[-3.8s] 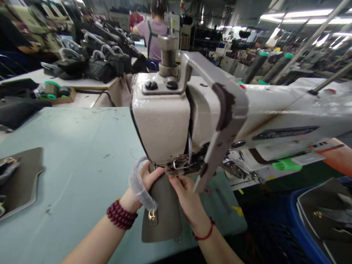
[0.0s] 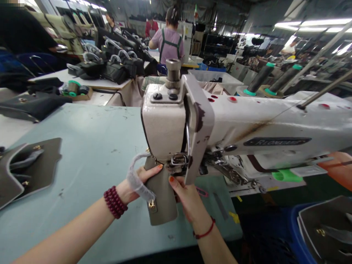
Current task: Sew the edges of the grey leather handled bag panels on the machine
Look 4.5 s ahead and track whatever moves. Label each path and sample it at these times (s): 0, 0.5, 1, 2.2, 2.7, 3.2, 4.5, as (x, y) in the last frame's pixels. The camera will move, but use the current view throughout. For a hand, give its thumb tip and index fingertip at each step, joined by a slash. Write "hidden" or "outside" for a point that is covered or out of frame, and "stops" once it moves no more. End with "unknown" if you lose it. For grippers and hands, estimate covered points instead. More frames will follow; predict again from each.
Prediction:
grey leather panel with wrapped handle: (160, 187) (158, 182) (158, 177) (163, 183) (161, 182) (163, 180) (159, 181)
left hand: (162, 166)/(169, 164) (165, 171)/(169, 165) (165, 167)/(170, 159) (169, 176)/(166, 167) (169, 179)/(168, 173) (170, 174)/(169, 168) (162, 162)/(162, 157)
right hand: (169, 178)/(165, 189) (167, 181)/(163, 191) (168, 177)/(165, 189) (179, 176)/(178, 182) (179, 175)/(176, 181) (178, 175)/(178, 188) (168, 184)/(166, 194)

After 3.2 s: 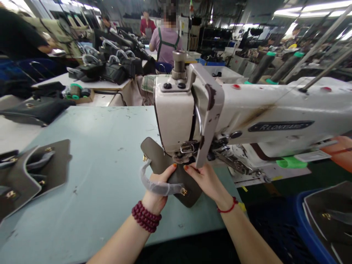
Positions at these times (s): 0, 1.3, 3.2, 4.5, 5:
grey leather panel with wrapped handle: (171, 172) (168, 173) (158, 163) (152, 173) (148, 177)
left hand: (178, 165)/(176, 160) (170, 155)/(169, 150) (171, 165)/(166, 179) (163, 206)/(165, 197) (163, 180)/(169, 161)
right hand: (185, 166)/(186, 178) (177, 175)/(175, 185) (174, 183)/(171, 194) unknown

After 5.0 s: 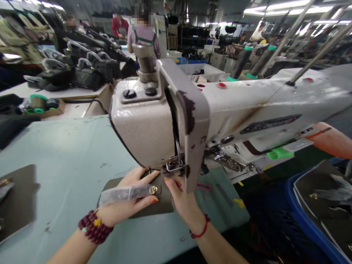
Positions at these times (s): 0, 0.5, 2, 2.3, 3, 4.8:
grey leather panel with wrapped handle: (137, 197) (133, 201) (125, 195) (124, 195) (136, 188) hidden

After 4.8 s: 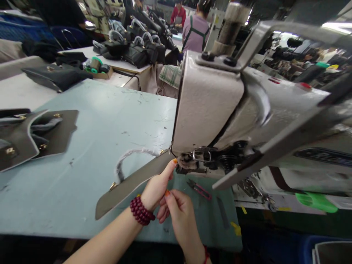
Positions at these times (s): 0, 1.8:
right hand: (166, 190)/(161, 207) (176, 172)/(182, 188)

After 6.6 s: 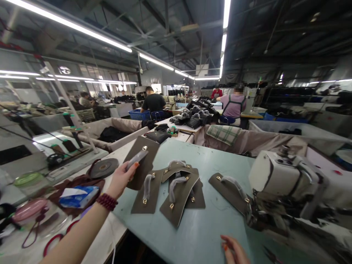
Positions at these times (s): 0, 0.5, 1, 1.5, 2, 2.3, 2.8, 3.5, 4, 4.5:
grey leather panel with wrapped handle: (140, 161) outside (241, 239) (232, 216) (238, 208) (242, 209) (242, 205) (240, 206) (239, 208) (237, 202)

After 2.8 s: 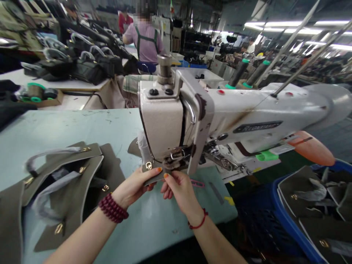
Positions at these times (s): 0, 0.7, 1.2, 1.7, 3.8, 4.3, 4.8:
grey leather panel with wrapped handle: (134, 147) (134, 147) hidden hidden (33, 172) (55, 171) hidden
grey leather panel with wrapped handle: (154, 167) (153, 168) (152, 172) (148, 167) (138, 195) (138, 195) (145, 190)
pink thread snips: (196, 183) (196, 183) hidden hidden (156, 176) (197, 193) hidden
left hand: (162, 169)/(160, 174) (162, 168)/(164, 170) (163, 166)/(160, 169) (160, 164)/(157, 174) (18, 151)/(27, 137) (67, 130)/(67, 123) (145, 224)/(143, 202)
right hand: (165, 173)/(162, 185) (166, 170)/(160, 187) (163, 169)/(155, 183) (161, 170)/(155, 184) (158, 182)/(159, 179) (196, 194)/(192, 200) (187, 181)/(182, 179)

